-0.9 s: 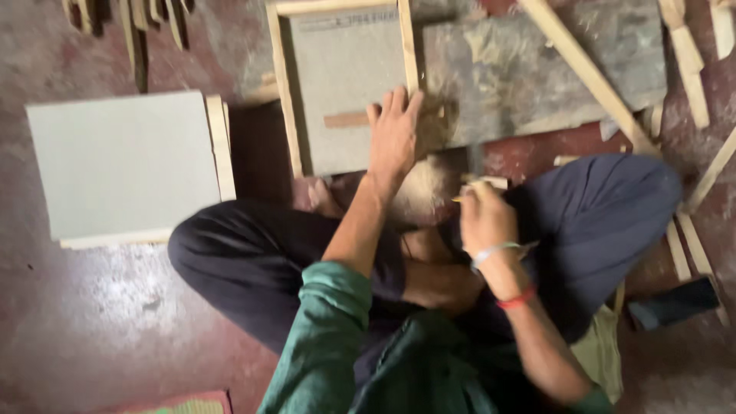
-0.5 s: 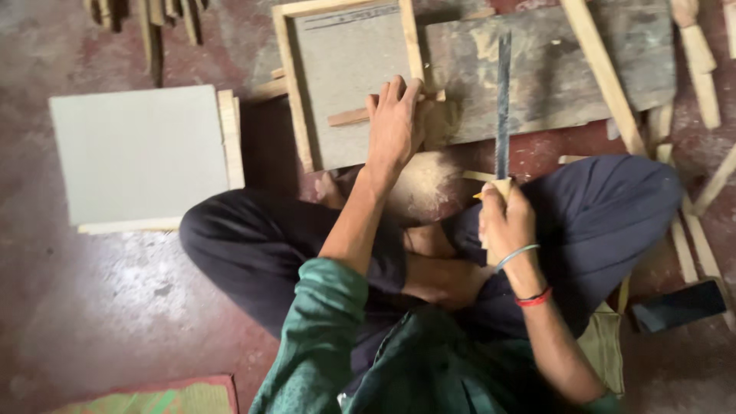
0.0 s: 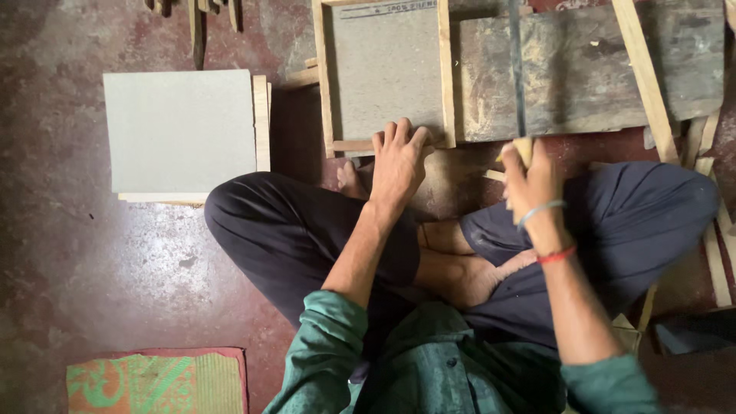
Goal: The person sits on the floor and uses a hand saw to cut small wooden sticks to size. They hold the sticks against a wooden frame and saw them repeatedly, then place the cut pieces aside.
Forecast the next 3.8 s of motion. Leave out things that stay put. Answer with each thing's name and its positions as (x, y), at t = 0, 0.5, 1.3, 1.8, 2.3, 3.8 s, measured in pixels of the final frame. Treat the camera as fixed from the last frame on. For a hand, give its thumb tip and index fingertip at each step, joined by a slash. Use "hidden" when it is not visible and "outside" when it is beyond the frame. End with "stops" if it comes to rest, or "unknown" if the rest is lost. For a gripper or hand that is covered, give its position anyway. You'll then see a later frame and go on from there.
hand saw with wooden handle: (521, 121) (535, 65) (545, 76) (545, 76) (545, 76) hidden
short brown wooden stick: (379, 144) (384, 143) (402, 141) (406, 148) (400, 153) hidden
wooden frame with grey backing board: (385, 69) (385, 69) (398, 65) (396, 72) (391, 78) outside
left hand: (430, 146)/(426, 137) (425, 149)/(426, 135) (345, 156)/(346, 139) (346, 162)/(350, 150) (337, 158)/(343, 144) (346, 117)/(340, 93)
right hand: (508, 152)/(509, 158) (496, 111)/(511, 86) (449, 149)/(450, 130) (451, 152)/(452, 133) (445, 151)/(467, 108) outside

